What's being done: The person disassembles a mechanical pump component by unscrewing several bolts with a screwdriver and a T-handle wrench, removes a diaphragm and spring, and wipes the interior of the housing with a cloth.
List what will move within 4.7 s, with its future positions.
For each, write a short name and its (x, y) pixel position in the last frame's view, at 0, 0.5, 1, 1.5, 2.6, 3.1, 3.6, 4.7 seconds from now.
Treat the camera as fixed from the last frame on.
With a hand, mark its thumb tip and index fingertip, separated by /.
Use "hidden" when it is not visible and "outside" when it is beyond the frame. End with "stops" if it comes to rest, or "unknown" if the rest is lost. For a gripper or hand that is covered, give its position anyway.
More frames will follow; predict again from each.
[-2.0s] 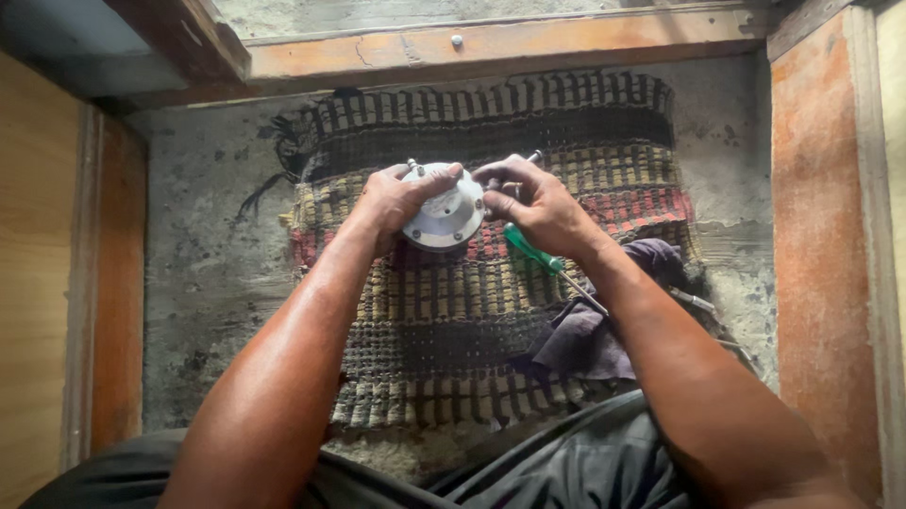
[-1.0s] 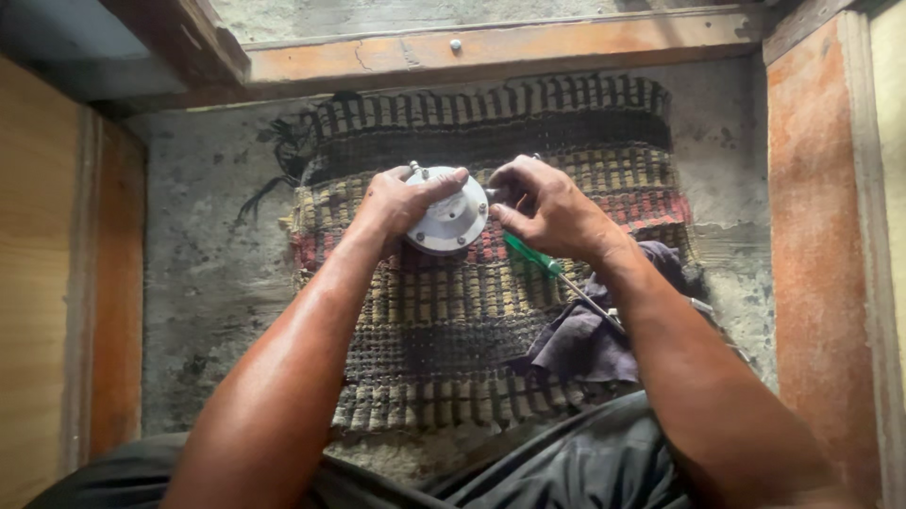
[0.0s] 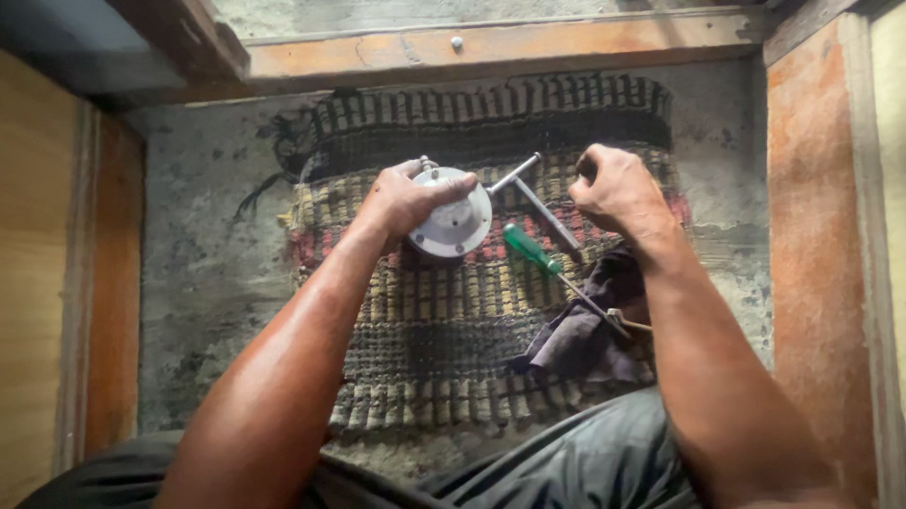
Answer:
small bolt: hidden (481, 203) (480, 205) (484, 203) (484, 200) (484, 197) (552, 179) hidden
small bolt: (435, 174) (446, 185) (445, 186) (446, 185) (446, 182) stops
small bolt: (460, 247) (453, 263) (449, 264) (452, 264) (454, 263) (456, 263) (458, 263) (450, 255)
left hand: (468, 186)/(444, 180) (477, 211)/(444, 162) (474, 212)/(447, 163) (476, 212)/(447, 165) (476, 211)/(444, 164) (478, 211)/(445, 163) (483, 210)/(441, 162) (461, 198)/(437, 194)
right hand: (573, 178)/(579, 166) (485, 208)/(486, 195) (483, 208)/(483, 194) (484, 203)/(490, 192) (488, 206)/(486, 186) (490, 210)/(476, 185) (560, 185)/(553, 175) (464, 215)/(458, 206)

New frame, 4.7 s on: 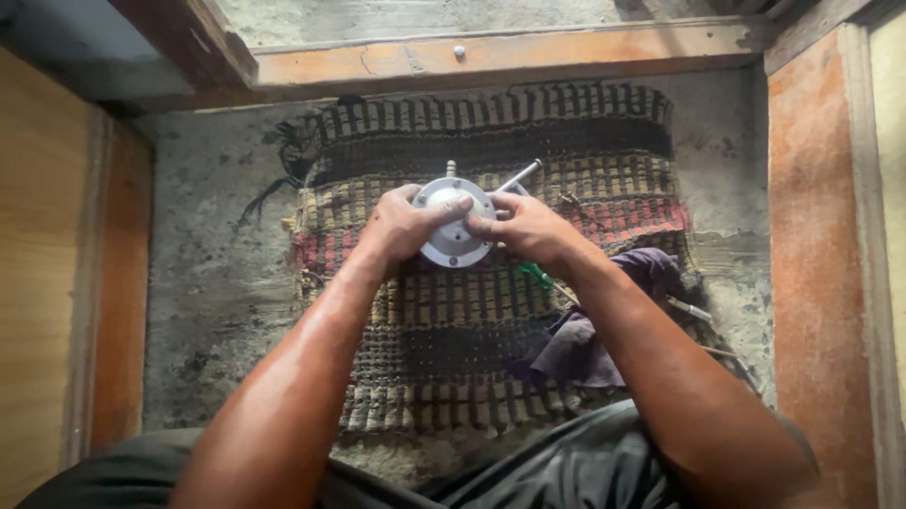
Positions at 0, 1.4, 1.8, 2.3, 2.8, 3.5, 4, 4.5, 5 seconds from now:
small bolt: (456, 184) (480, 195) stops
left hand: (464, 204)/(441, 199) (485, 216)/(463, 206) stops
right hand: (467, 220)/(461, 211) (480, 193)/(465, 192) (492, 201)/(475, 186) (489, 190)/(490, 181) (481, 194)/(473, 186) (483, 195)/(481, 188) (489, 196)/(473, 179) (488, 199)/(482, 183) (489, 196)/(486, 181)

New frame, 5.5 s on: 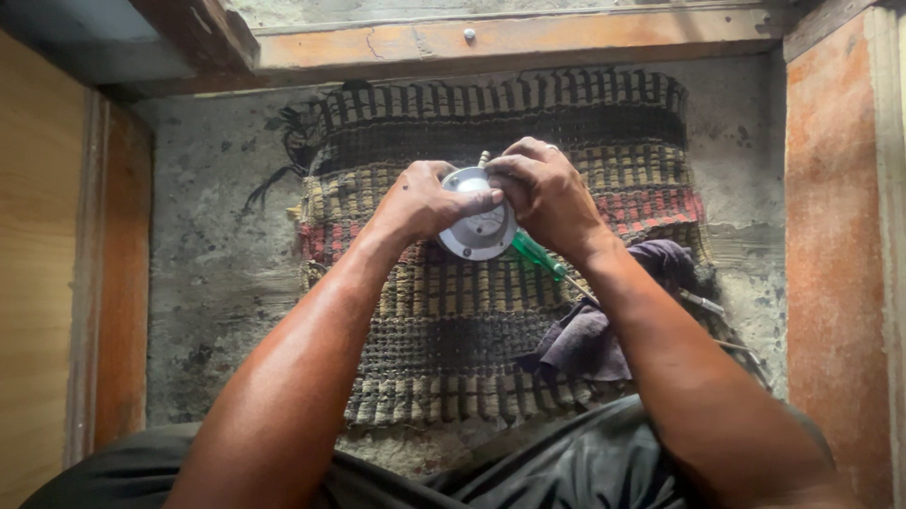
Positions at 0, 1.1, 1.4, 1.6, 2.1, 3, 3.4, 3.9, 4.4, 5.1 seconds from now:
silver domed pump cover: (474, 213) (475, 216) (475, 216) (475, 216) (466, 230) (463, 218) stops
small bolt: (491, 175) (494, 178) (493, 177) (531, 158) hidden hidden hidden hidden hidden hidden
small bolt: hidden hidden hidden hidden (462, 193) (483, 186) (483, 190) (483, 187) stops
small bolt: (466, 252) (466, 253) (467, 253) (466, 254) (436, 263) hidden hidden hidden hidden hidden
left hand: (495, 202)/(473, 195) (496, 204)/(473, 195) (495, 203)/(473, 194) (496, 205)/(471, 197) (493, 237)/(466, 190) (478, 215)/(452, 184) (478, 220)/(456, 190) stops
right hand: (495, 181)/(489, 167) (500, 184)/(485, 166) (503, 180)/(495, 169) (538, 160)/(532, 154) (531, 222)/(521, 162) (504, 194)/(497, 168) (482, 184)/(491, 183) (482, 187)/(485, 178) (485, 186)/(479, 177) (488, 195)/(481, 181)

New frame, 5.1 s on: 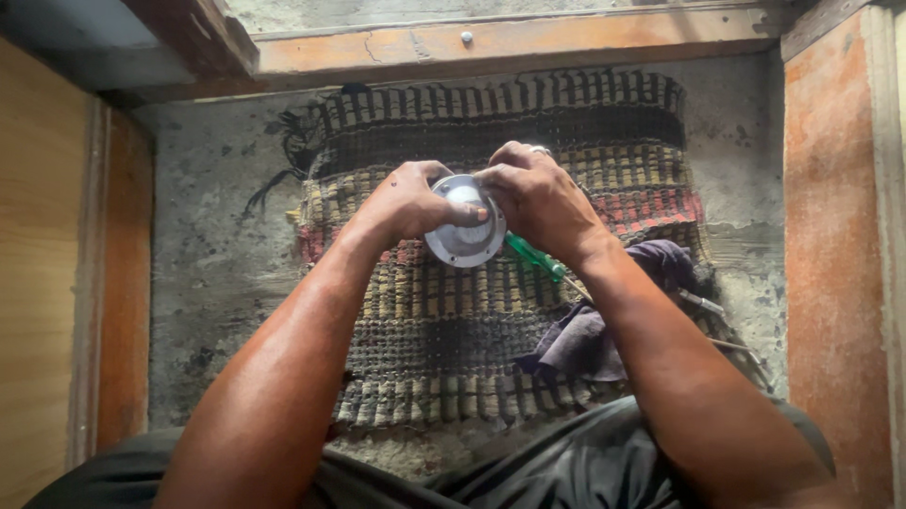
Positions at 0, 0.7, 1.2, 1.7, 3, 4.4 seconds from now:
silver domed pump cover: (464, 221) (463, 220) (458, 190) (463, 215) (464, 197) (464, 200)
small bolt: hidden (449, 180) (487, 163) hidden (502, 188) (501, 196)
small bolt: hidden hidden (445, 152) hidden (476, 160) (476, 163)
left hand: (477, 218)/(454, 190) (480, 218)/(454, 184) (469, 194)/(427, 163) (480, 230)/(462, 175) (478, 192)/(468, 175) (475, 200)/(460, 174)
right hand: (485, 194)/(479, 180) (534, 182)/(531, 155) (472, 196)/(454, 214) (503, 228)/(517, 211) (514, 194)/(504, 180) (499, 203)/(507, 185)

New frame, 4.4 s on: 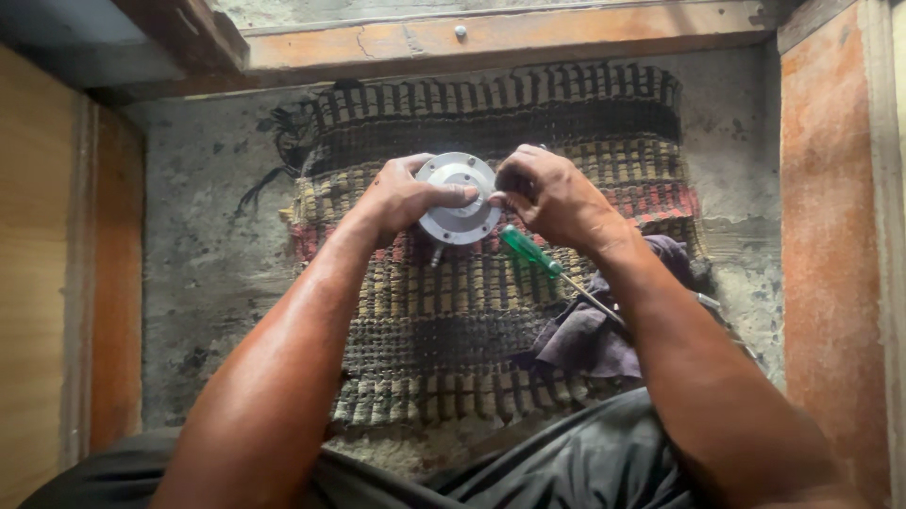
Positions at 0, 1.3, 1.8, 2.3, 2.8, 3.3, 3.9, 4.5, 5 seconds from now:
small bolt: (470, 161) (485, 176) (484, 176) (485, 176) (487, 175) (488, 173) (490, 172) (485, 172) (563, 180)
left hand: (469, 197)/(455, 173) (478, 219)/(468, 173) stops
right hand: (493, 200)/(501, 183) (481, 175)/(495, 170) (481, 195)/(485, 171) (483, 180)/(490, 171) (482, 176)/(497, 178) (487, 179)/(495, 171) (488, 168)/(498, 166) (484, 180)/(485, 175) (572, 178)/(563, 169)

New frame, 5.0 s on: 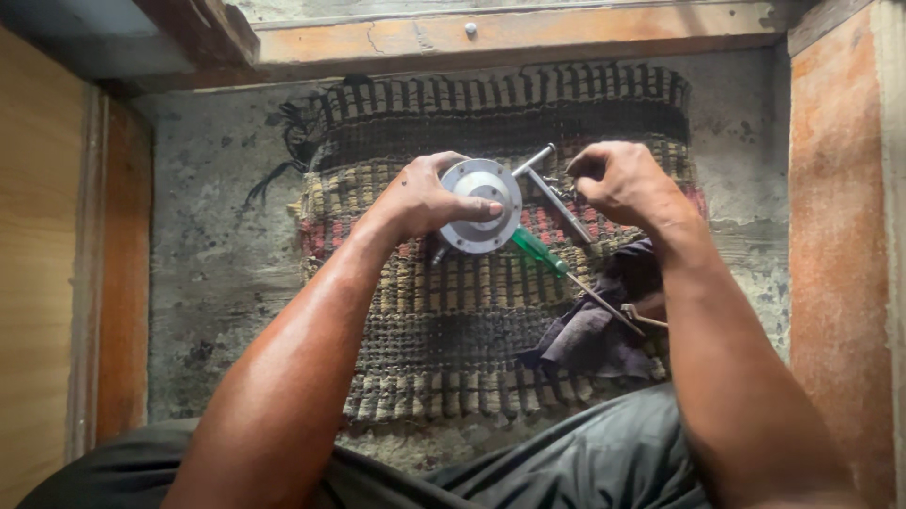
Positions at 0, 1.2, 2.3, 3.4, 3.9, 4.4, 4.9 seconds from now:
silver domed pump cover: (478, 205) (516, 144) (610, 142) (608, 177) stops
metal pump housing: (469, 222) (457, 214) stops
coil spring: hidden (485, 186) (486, 189) (634, 144) (626, 164) stops
left hand: (494, 215)/(480, 174) (439, 158)/(457, 162) (442, 150)/(449, 166) (438, 176)/(452, 145) (460, 253)/(465, 141) (465, 258)/(470, 152) (464, 256)/(467, 163)
right hand: (583, 176)/(574, 167) (511, 190)/(538, 98) (607, 126)/(636, 119) (614, 154)/(646, 121) (609, 182)/(629, 139) (483, 257)/(487, 184) (485, 248)/(475, 143)

